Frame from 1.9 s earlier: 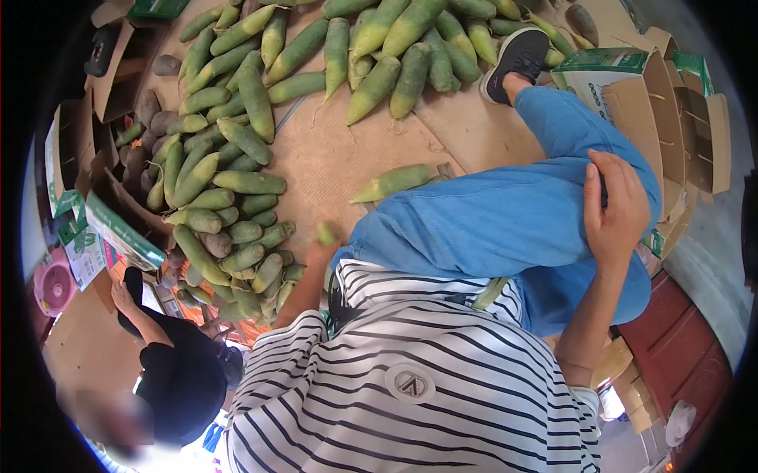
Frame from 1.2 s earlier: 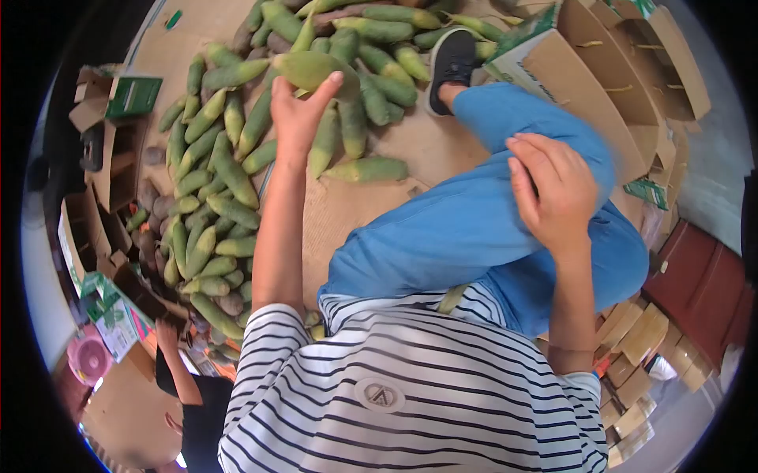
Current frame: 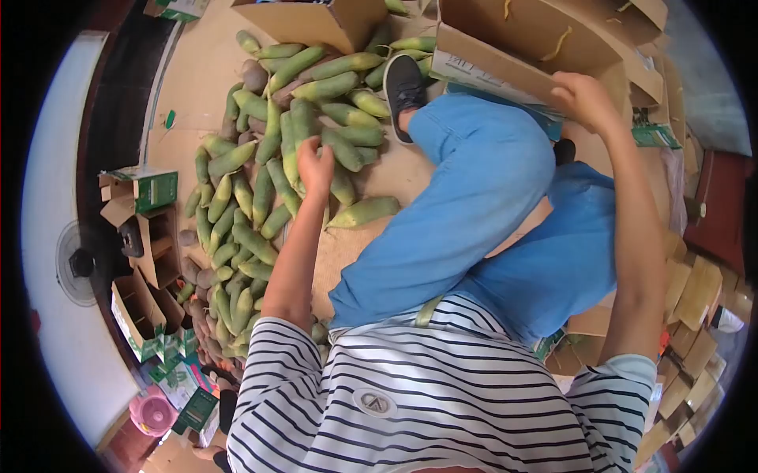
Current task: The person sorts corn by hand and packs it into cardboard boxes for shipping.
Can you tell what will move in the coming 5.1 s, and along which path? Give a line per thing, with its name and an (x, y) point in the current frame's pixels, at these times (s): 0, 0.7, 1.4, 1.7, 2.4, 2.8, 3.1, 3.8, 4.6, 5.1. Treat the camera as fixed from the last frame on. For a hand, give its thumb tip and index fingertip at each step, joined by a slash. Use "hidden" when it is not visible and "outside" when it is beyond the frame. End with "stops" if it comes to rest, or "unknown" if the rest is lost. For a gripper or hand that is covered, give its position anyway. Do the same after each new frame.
green radish: (303, 123) (302, 124) (542, 4) (512, 45) hidden hidden hidden hidden hidden hidden
green radish: (341, 184) (341, 184) (341, 184) (341, 184) (344, 182) (332, 174) (396, 11) (510, 45) stops
green radish: (365, 212) (365, 212) (365, 212) (365, 212) (365, 212) (365, 212) (365, 212) (381, 220) (415, 20) (534, 69)
cardboard box with yellow rope handles: (527, 59) (525, 53) (555, 66) (524, 52) (524, 50) (527, 50) (529, 54) (517, 49) (524, 56) (518, 57)
left hand: (328, 145)/(319, 138) (320, 142)/(292, 132) (534, 23)/outside (431, 97)/(420, 71) (346, 165)/(327, 150) (342, 175)/(318, 155) (369, 26)/(315, 1) (359, 237)/(353, 221) (432, 63)/(407, 18) (377, 162)/(367, 141)
right hand: (558, 91)/(557, 83) (555, 99)/(555, 88) (554, 98)/(552, 87) (554, 96)/(553, 90) (552, 93)/(551, 87) (556, 94)/(556, 87) (556, 96)/(553, 86) (545, 96)/(539, 89) (555, 100)/(551, 91) (556, 101)/(553, 94)

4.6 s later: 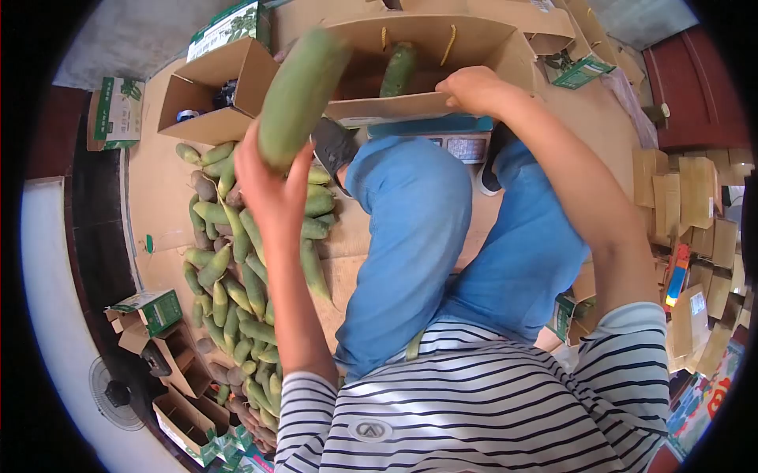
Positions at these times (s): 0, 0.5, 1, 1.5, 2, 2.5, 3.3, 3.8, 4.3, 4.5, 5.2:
green radish: (298, 97) (430, 79) (430, 79) (430, 79) (430, 79) (430, 79) (430, 79) hidden hidden hidden hidden
green radish: (314, 270) (314, 270) (311, 259) (323, 258) (422, 25) (376, 87) (376, 87) hidden hidden hidden hidden
green radish: (313, 228) (313, 228) (313, 228) (313, 228) (313, 228) (291, 223) (281, 169) (402, 67) stops
cardboard box with yellow rope handles: (420, 69) (416, 73) (400, 80) (409, 71) (467, 61) (400, 70) (415, 71) (416, 67) (411, 77) stops
left hand: (308, 149)/(269, 123) (328, 231)/(312, 216) (323, 277)/(304, 272) (332, 266)/(309, 252) (346, 87)/(296, 53) (303, 217)/(295, 224) (296, 210)/(290, 198) (337, 193)/(320, 179) (348, 278)/(341, 272) (354, 283)/(345, 276) (291, 273)/(276, 273)
right hand: (454, 104)/(448, 96) (455, 104)/(452, 97) (447, 99)/(439, 90) (448, 101)/(443, 88) (451, 100)/(445, 90) (445, 106)/(438, 94) (444, 105)/(447, 90) (445, 102)/(448, 85) (440, 74)/(445, 56) (447, 82)/(453, 67) (451, 88)/(448, 76)

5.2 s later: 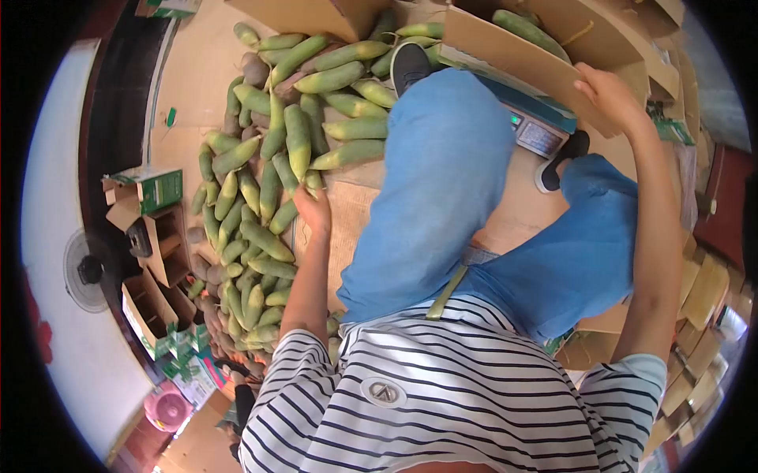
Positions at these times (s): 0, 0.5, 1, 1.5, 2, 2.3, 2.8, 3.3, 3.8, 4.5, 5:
green radish: (297, 141) (301, 134) (377, 36) (564, 59) stops
cardboard box with yellow rope handles: (545, 53) (537, 36) (576, 41) (610, 59) (630, 79) (633, 86) (653, 106) (655, 117) (663, 139) (652, 128) (649, 125)
cardboard box with yellow rope handles: hidden hidden hidden hidden hidden hidden hidden hidden (624, 350) (604, 347) (587, 334)
left hand: (321, 187)/(304, 183) (318, 157)/(292, 156) (384, 83)/(377, 69) (630, 56)/outside (559, 60)/(549, 28) (564, 62)/(553, 28) (553, 55)/(545, 23) (549, 61)/(543, 29) (560, 74)/(563, 48) (555, 64)/(554, 39) (553, 71)/(558, 46)
right hand: (579, 83)/(578, 71) (579, 83)/(579, 70) (580, 87)/(583, 81) (580, 85)/(582, 81) (591, 83)/(592, 74) (585, 79)/(590, 70) (619, 105)/(625, 99) (613, 117)/(613, 98) (595, 96)/(588, 88) (639, 308)/(650, 314) (605, 318)/(603, 324)

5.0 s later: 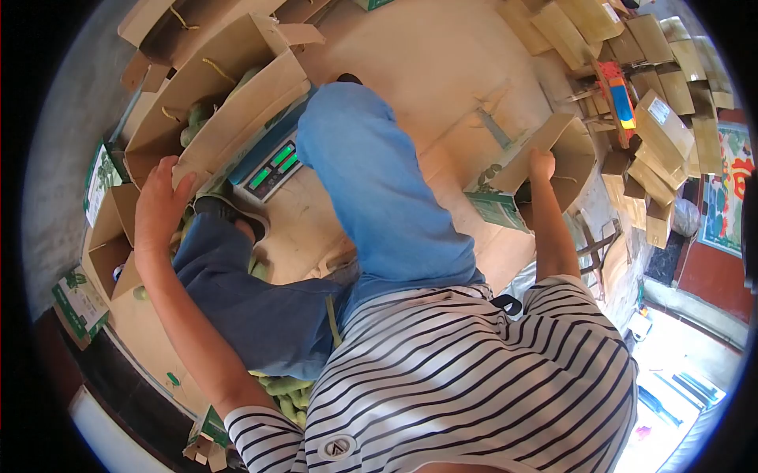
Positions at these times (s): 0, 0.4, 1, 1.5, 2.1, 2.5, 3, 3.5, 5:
cardboard box with yellow rope handles: (219, 106) (213, 109) (217, 110) (223, 112) (271, 79) (480, 79) (511, 121) stops
cardboard box with yellow rope handles: (189, 24) (189, 24) (189, 24) (189, 24) (189, 24) (189, 24) (189, 24) (189, 24) (156, 38)
left hand: (186, 177)/(174, 158) (186, 176)/(173, 160) (173, 172)/(160, 162) (147, 174)/(147, 194) (168, 119)/(162, 131) (421, 83)/(415, 93) (343, 91)/(340, 97) (240, 175)/(226, 168) (207, 241)/(199, 226)
right hand: (532, 146)/(540, 149) (539, 140)/(542, 142) (530, 85)/(537, 77) (278, 38)/(300, 33) (376, 28)/(391, 37) (559, 50)/(566, 55) (521, 67)/(519, 64) (359, 36)/(354, 35) (147, 34)/(153, 30)

